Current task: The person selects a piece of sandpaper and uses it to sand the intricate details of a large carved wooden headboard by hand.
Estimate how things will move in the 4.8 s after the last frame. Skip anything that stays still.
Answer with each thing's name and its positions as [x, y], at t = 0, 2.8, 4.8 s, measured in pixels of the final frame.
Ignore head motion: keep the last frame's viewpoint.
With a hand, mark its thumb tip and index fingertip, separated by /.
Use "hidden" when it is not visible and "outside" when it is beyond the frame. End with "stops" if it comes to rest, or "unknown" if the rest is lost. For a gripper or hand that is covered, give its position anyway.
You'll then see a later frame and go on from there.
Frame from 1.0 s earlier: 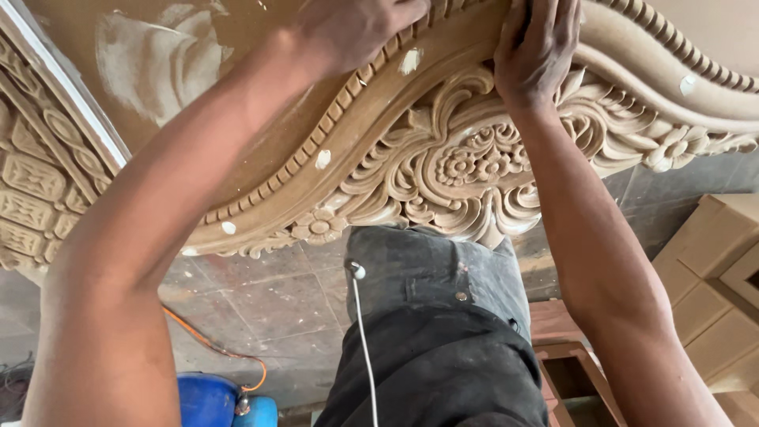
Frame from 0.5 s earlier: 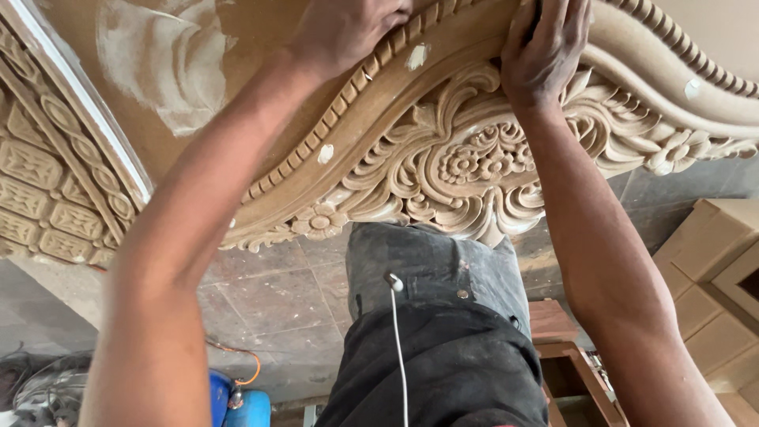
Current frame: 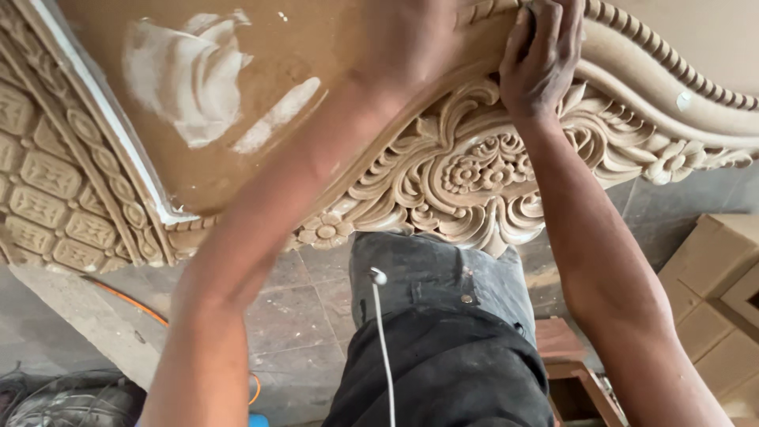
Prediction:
small dark piece of sandpaper: [527, 28] [521, 57] [282, 141]
left hand: [473, 6]/[483, 4] [662, 128]/[694, 99] [193, 171]/[159, 157]
right hand: [527, 10]/outside [528, 57]/[538, 39] [282, 132]/[263, 128]

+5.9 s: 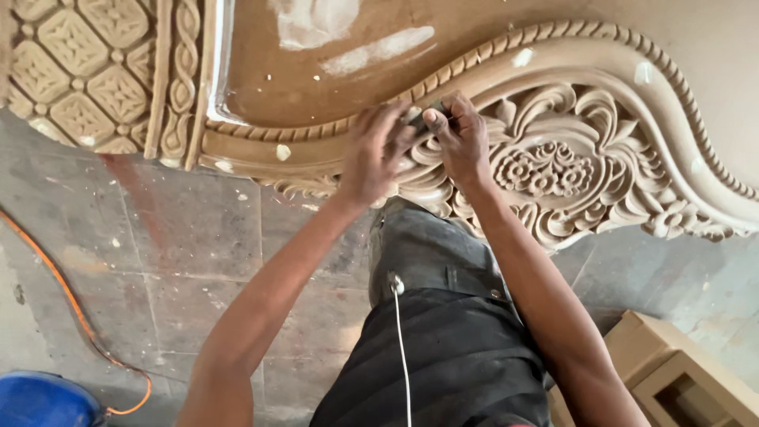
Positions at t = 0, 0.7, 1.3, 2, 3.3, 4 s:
small dark piece of sandpaper: [427, 116] [491, 128] [531, 152] [525, 196] [602, 71] hidden
left hand: [406, 128]/[407, 102] [493, 144]/[505, 105] [521, 158]/[530, 130] [531, 178]/[532, 171] [508, 58]/[534, 37] [518, 55]/[549, 26]
right hand: [423, 104]/[430, 111] [501, 140]/[500, 129] [539, 167]/[536, 152] [542, 196]/[538, 184] [595, 55]/[599, 50] unknown

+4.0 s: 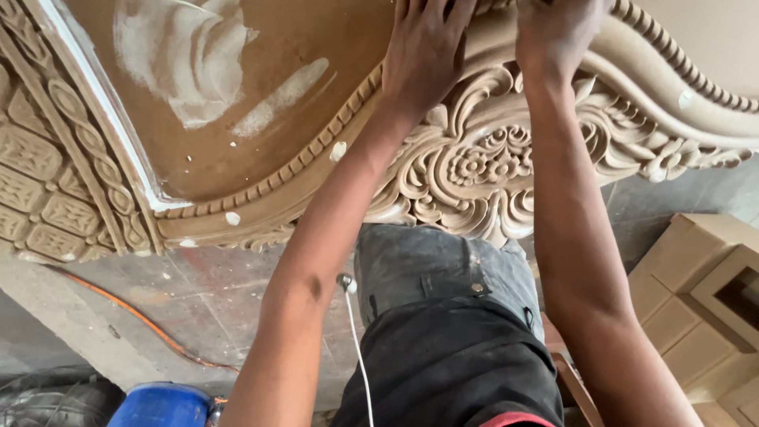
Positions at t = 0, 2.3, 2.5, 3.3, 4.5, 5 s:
small dark piece of sandpaper: hidden hidden hidden [495, 14] hidden [454, 49]
left hand: [453, 21]/outside [441, 39]/[452, 1] [437, 37]/[455, 4] [405, 64]/[417, 26] [417, 79]/[406, 32] unknown

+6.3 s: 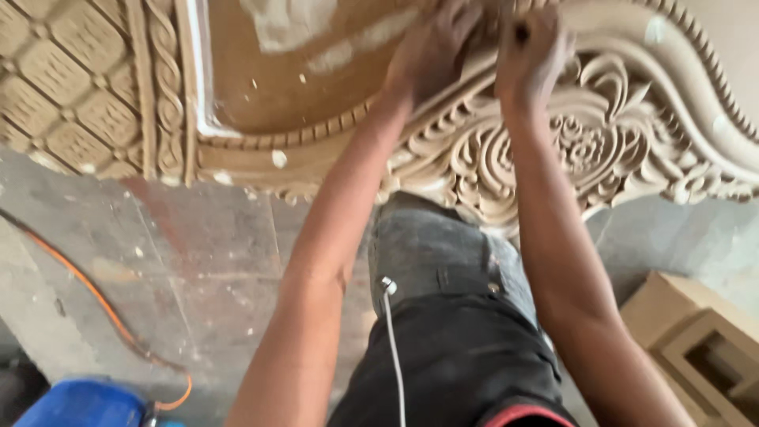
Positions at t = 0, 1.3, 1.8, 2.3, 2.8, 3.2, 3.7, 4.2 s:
small dark piece of sandpaper: [522, 32] [537, 39] [531, 54] [527, 53] [518, 63] [506, 63] [503, 59] [484, 23]
left hand: [465, 48]/[477, 31] [448, 59]/[473, 16] unknown
right hand: outside [515, 23]/[515, 21] [512, 23]/[517, 25] [507, 24]/[513, 24] [503, 31]/[508, 26] [496, 41]/[502, 37] [486, 38]/[491, 32] [466, 12]/[474, 15]

